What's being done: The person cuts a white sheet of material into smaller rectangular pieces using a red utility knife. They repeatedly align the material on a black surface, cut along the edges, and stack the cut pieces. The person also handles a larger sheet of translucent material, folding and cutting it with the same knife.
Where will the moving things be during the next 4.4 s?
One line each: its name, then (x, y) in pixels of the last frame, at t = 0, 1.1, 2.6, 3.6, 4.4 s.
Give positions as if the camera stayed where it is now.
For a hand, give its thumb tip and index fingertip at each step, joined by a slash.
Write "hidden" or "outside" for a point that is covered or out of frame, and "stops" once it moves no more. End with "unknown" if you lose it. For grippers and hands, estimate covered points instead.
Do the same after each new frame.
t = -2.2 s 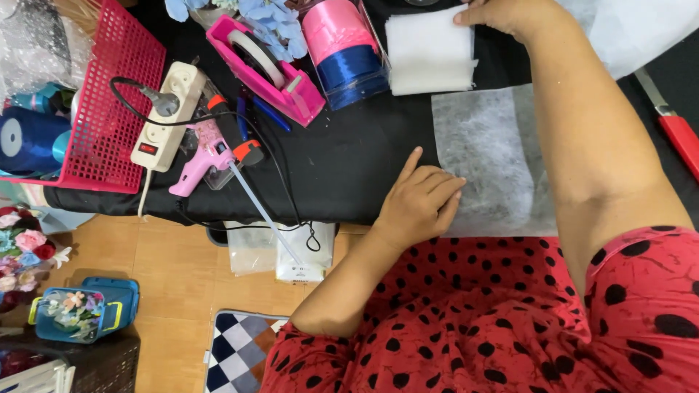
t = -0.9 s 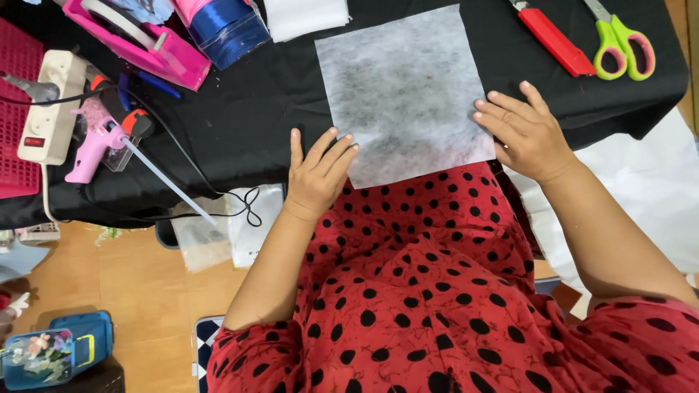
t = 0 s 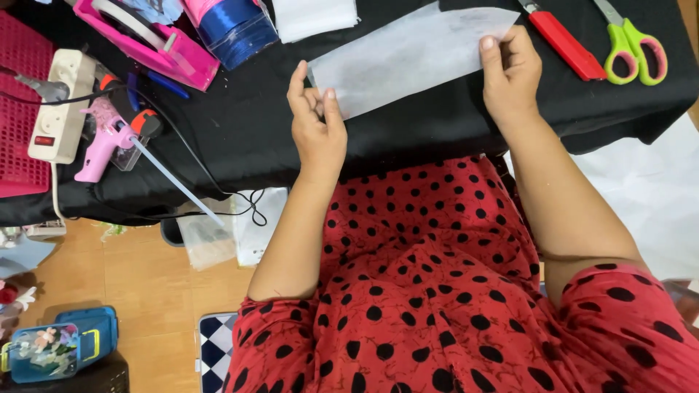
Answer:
translucent white sheet: (406, 59) (385, 85) (395, 89) (393, 47) (413, 63)
left hand: (329, 94)/(300, 65) (320, 105)/(320, 88) (337, 73)/(346, 80) (358, 59)/(360, 59) (401, 77)/(398, 56)
right hand: (489, 39)/(488, 39) (445, 58)/(440, 53) (445, 46)/(456, 11) (422, 108)/(411, 101) (469, 105)/(456, 108)

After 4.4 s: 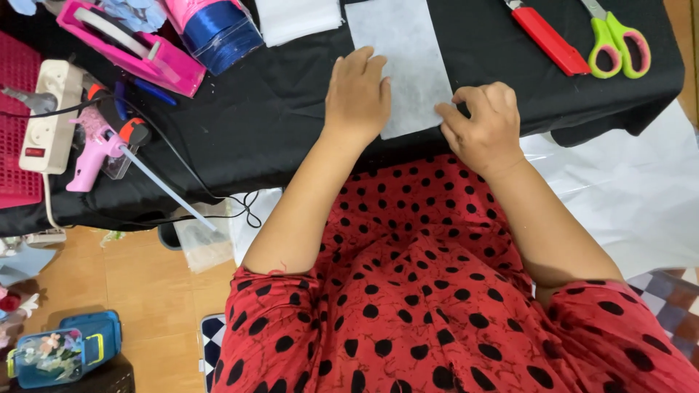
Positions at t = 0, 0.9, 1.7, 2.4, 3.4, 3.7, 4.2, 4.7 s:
red utility knife: (537, 29) (537, 29) (537, 29) (537, 29) (553, 67) (521, 159) (493, 194) (483, 180)
translucent white sheet: (400, 63) (415, 65) stops
left hand: (387, 79)/(383, 58) (404, 77)/(390, 45) (402, 80)/(388, 48) (407, 69)/(391, 33) stops
right hand: (454, 106)/(441, 109) (424, 102)/(425, 80) (424, 107)/(423, 80) (426, 112)/(424, 79) (549, 89)/(557, 63) (516, 177)/(519, 165) (488, 202)/(494, 201) (476, 185)/(485, 187)

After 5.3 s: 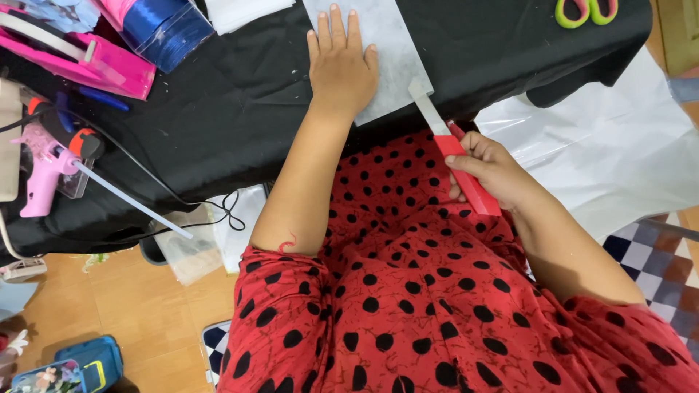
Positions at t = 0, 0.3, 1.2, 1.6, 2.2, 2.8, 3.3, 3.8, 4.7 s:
red utility knife: (455, 155) (450, 142) (441, 136) (451, 123) (448, 131) (470, 135) (447, 118) (473, 123) (469, 109)
right hand: (448, 159)/(460, 159) (441, 149)/(456, 150) (432, 137)/(449, 141) (442, 124)/(459, 128) (444, 135)/(450, 140) (464, 138)/(478, 144) (439, 120)/(452, 125) (465, 145)/(467, 129) (470, 129)/(475, 86)

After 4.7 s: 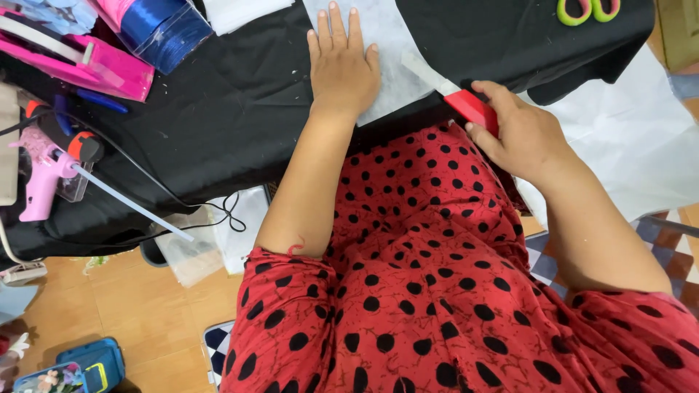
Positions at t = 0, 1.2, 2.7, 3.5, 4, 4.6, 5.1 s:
red utility knife: (472, 108) (465, 75) (443, 33) (441, 14) (422, 5) outside outside
right hand: (472, 128)/(478, 85) (469, 89)/(471, 72) (448, 50)/(449, 35) (448, 34)/(450, 18) (426, 26)/(425, 7) (430, 14)/outside outside

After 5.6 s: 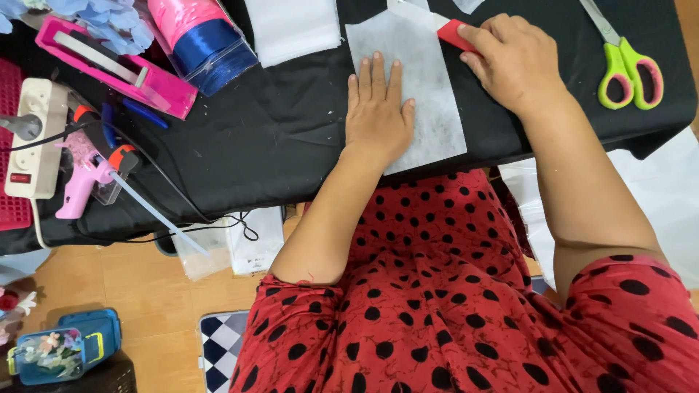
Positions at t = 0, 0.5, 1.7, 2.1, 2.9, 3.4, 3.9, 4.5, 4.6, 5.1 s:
red utility knife: (459, 36) (529, 20) (531, 61) stops
translucent white sheet: (407, 87) (407, 87) (417, 95) (391, 110) (369, 127) (351, 137) (354, 144) (366, 129) (382, 105) (457, 84)
translucent white sheet: hidden hidden (463, 99) (416, 132) (362, 124) stops
left hand: (410, 99)/(395, 61) (410, 99)/(394, 62) (343, 149)/(306, 114) (352, 154)/(283, 114) (327, 156)/(282, 114) (315, 153)/(269, 120) (317, 155)/(275, 115) (311, 155)/(264, 121) (311, 160)/(278, 124) (357, 157)/(350, 124)
right hand: (464, 53)/(467, 29) (531, 39)/(541, 13) (431, 150)/(428, 143) (355, 190)/(357, 160) (419, 128)/(420, 123) (354, 177)/(355, 182) (378, 167)/(383, 143) (384, 118)/(390, 80) (407, 99)/(425, 57) (490, 69)/(526, 20)

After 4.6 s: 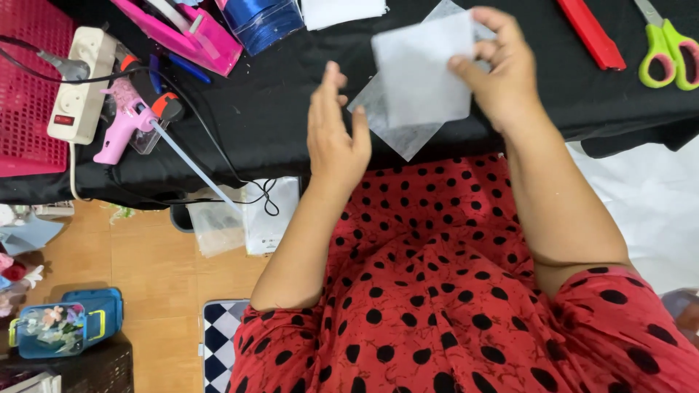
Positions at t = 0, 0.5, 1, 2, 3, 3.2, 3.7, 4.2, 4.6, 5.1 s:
red utility knife: (581, 19) (581, 19) (581, 19) (581, 19) (583, 24) (587, 28) (543, 171) (517, 191) (505, 161) (520, 153)
translucent white sheet: (423, 70) (506, 43) (467, 68) (454, 79) (475, 76) stops
left hand: (356, 109)/(330, 66) (396, 118)/(390, 87) (419, 64)/(380, 22) (453, 113)/(451, 83) (463, 79)/(454, 45) stops
right hand: (452, 60)/(474, 17) (543, 22)/outside (496, 52)/(522, 11) (475, 77)/(477, 69) (566, 35)/(596, 10) (579, 40)/(599, 21) (529, 203)/(539, 186) (504, 217)/(512, 205) (488, 188)/(501, 176) (508, 180)/(513, 166)

